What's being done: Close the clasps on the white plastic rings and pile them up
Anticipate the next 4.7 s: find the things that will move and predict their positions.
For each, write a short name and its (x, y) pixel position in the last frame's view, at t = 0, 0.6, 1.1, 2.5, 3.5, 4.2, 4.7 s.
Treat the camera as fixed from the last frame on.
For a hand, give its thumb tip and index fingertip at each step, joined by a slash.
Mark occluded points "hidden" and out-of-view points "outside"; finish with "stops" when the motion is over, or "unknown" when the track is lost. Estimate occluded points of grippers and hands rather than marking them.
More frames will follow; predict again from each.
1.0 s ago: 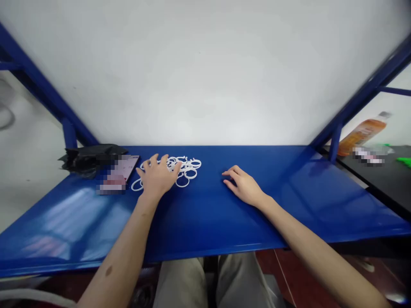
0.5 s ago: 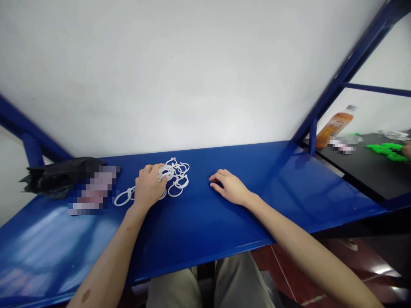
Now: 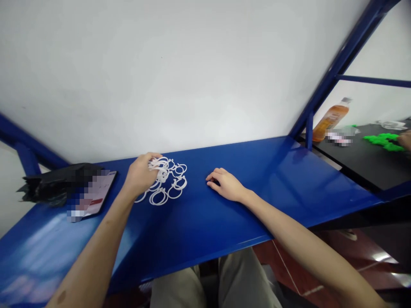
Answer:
white plastic clasp ring: hidden hidden hidden (203, 170) (207, 174) (235, 168) (235, 168)
left hand: (156, 168)/(161, 158) (157, 165)/(151, 158) (168, 174)/(159, 166) (203, 178)/(204, 181) (200, 172)/(203, 172) (193, 175)/(193, 178) (201, 173)/(202, 178)
right hand: (209, 183)/(208, 182) (208, 184)/(207, 183) (209, 183)/(208, 182) (206, 172)/(207, 172) (213, 171)/(210, 170) (209, 177)/(211, 175) (209, 176)/(208, 177)

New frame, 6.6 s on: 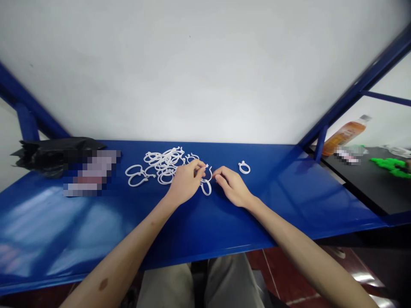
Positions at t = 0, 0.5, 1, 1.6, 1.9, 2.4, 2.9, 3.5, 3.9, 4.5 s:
white plastic clasp ring: (205, 187) (205, 181) (211, 181) (214, 176) (212, 180) (235, 166) (244, 164) stops
white plastic clasp ring: (206, 174) (207, 174) (206, 171) hidden hidden hidden (195, 170) (213, 180) (213, 172) (219, 174)
left hand: (203, 170)/(206, 170) (205, 170)/(206, 171) (202, 169)/(203, 168) (212, 171)/(214, 177) (208, 172)/(214, 177) (196, 169)/(194, 167) (197, 171)/(197, 168) (213, 173)/(211, 173) (215, 165)/(210, 166) (213, 167)/(212, 167)
right hand: (216, 174)/(213, 179) (208, 185)/(214, 179) (215, 179)/(216, 175) (217, 172)/(219, 173) (215, 177)/(216, 180) (237, 162)/(236, 164) (247, 162)/(245, 162) (220, 171)/(218, 167) (216, 170)/(218, 172) (221, 169)/(219, 170)

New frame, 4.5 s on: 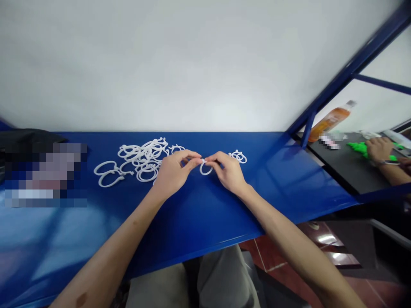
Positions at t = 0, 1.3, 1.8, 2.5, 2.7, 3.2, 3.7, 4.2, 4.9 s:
white plastic clasp ring: (206, 168) (235, 153) hidden hidden hidden hidden hidden hidden hidden
white plastic clasp ring: hidden (201, 160) (204, 164) (206, 165) (229, 151) (237, 152) hidden hidden hidden
white plastic clasp ring: hidden (178, 150) (178, 150) (178, 150) (178, 150) (188, 164) (184, 161) (203, 167) (200, 177)
left hand: (199, 160)/(199, 160) (203, 169)/(204, 172) (198, 164)/(197, 162) (199, 163)/(199, 163) (189, 162)/(186, 153) (190, 166)/(188, 165) (186, 165)/(186, 166) (198, 166)/(198, 165) (196, 173)/(197, 178)
right hand: (209, 161)/(207, 163) (207, 161)/(207, 158) (205, 162)/(203, 162) (207, 161)/(202, 161) (231, 147)/(227, 144) (245, 149)/(243, 151) (236, 147)/(234, 148) (207, 164)/(206, 164) (205, 174)/(202, 178)

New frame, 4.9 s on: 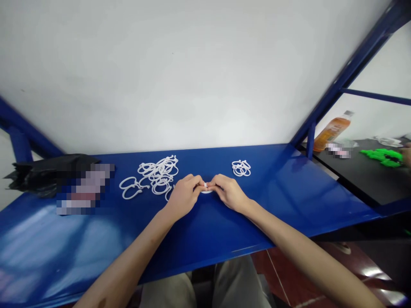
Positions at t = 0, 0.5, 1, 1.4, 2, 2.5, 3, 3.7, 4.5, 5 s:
white plastic clasp ring: (206, 188) (249, 155) (242, 164) (240, 163) (236, 160) (236, 160) (236, 160) (236, 160) (236, 160) hidden
white plastic clasp ring: (170, 194) (176, 195) (178, 191) (197, 186) (206, 186) (209, 187) (248, 158) (246, 162) (246, 162) hidden
white plastic clasp ring: hidden hidden hidden hidden hidden hidden hidden (185, 169) (209, 188) (236, 163)
left hand: (203, 185)/(203, 190) (178, 182)/(185, 178) (177, 185)/(181, 186) (196, 179)/(198, 181) (202, 180)/(203, 180) (202, 181)/(204, 180) (175, 173)/(175, 168) (186, 171)/(185, 171) (205, 184)/(207, 191) (188, 174)/(184, 170)
right hand: (211, 186)/(208, 190) (249, 156)/(248, 156) (244, 160)/(241, 160) (226, 168)/(224, 166) (209, 181)/(207, 181) (211, 180)/(211, 182) (251, 162)/(250, 160) (251, 157)/(247, 156) (212, 184)/(212, 190) (239, 161)/(236, 161)

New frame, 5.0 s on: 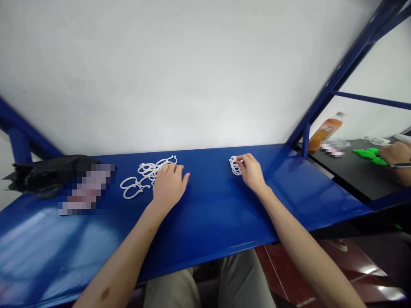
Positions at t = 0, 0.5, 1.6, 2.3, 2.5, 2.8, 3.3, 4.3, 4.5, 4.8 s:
white plastic clasp ring: (235, 162) (249, 165) hidden hidden hidden hidden hidden hidden hidden hidden
white plastic clasp ring: hidden hidden (208, 180) (213, 185) (212, 183) (211, 190) (220, 173) hidden hidden hidden
white plastic clasp ring: hidden hidden hidden hidden hidden hidden (195, 180) (199, 185) (203, 183) (205, 184)
left hand: (188, 173)/(184, 169) (192, 179)/(191, 181) (207, 187)/(208, 173) (196, 181)/(200, 174) (205, 179)/(205, 178) (204, 180)/(207, 184) (200, 180)/(199, 177) (195, 179)/(198, 177) (200, 176)/(202, 172) (203, 178)/(202, 177)
right hand: (237, 160)/(235, 160) (251, 164)/(250, 164) (210, 178)/(214, 179) (212, 180)/(211, 182) (212, 177)/(212, 178) (209, 183)/(209, 188) (221, 169)/(220, 170) (208, 180)/(207, 178) stops

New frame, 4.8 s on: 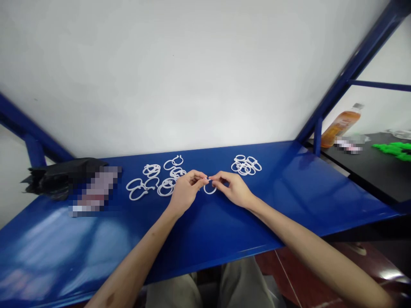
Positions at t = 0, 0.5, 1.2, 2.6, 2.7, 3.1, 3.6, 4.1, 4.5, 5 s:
white plastic clasp ring: (209, 186) (212, 190) (236, 157) hidden hidden hidden hidden hidden hidden hidden
white plastic clasp ring: hidden hidden (195, 181) (208, 188) (209, 189) (253, 159) (253, 161) hidden hidden hidden
white plastic clasp ring: hidden hidden hidden hidden hidden hidden (186, 170) (202, 192) (206, 191) (208, 187)
left hand: (207, 179)/(206, 179) (209, 181)/(210, 179) (197, 181)/(196, 174) (205, 182)/(204, 189) (206, 181)/(205, 189) (182, 179)/(185, 175) (180, 167)/(180, 164) (198, 182)/(200, 185) (202, 193)/(204, 197) (203, 183)/(206, 188)
right hand: (213, 182)/(210, 182) (211, 183)/(214, 187) (239, 153)/(239, 156) (212, 185)/(209, 188) (211, 185)/(208, 188) (257, 155)/(252, 154) (262, 158)/(258, 156) (251, 157)/(252, 152) (212, 196)/(208, 194) (212, 184)/(211, 187)

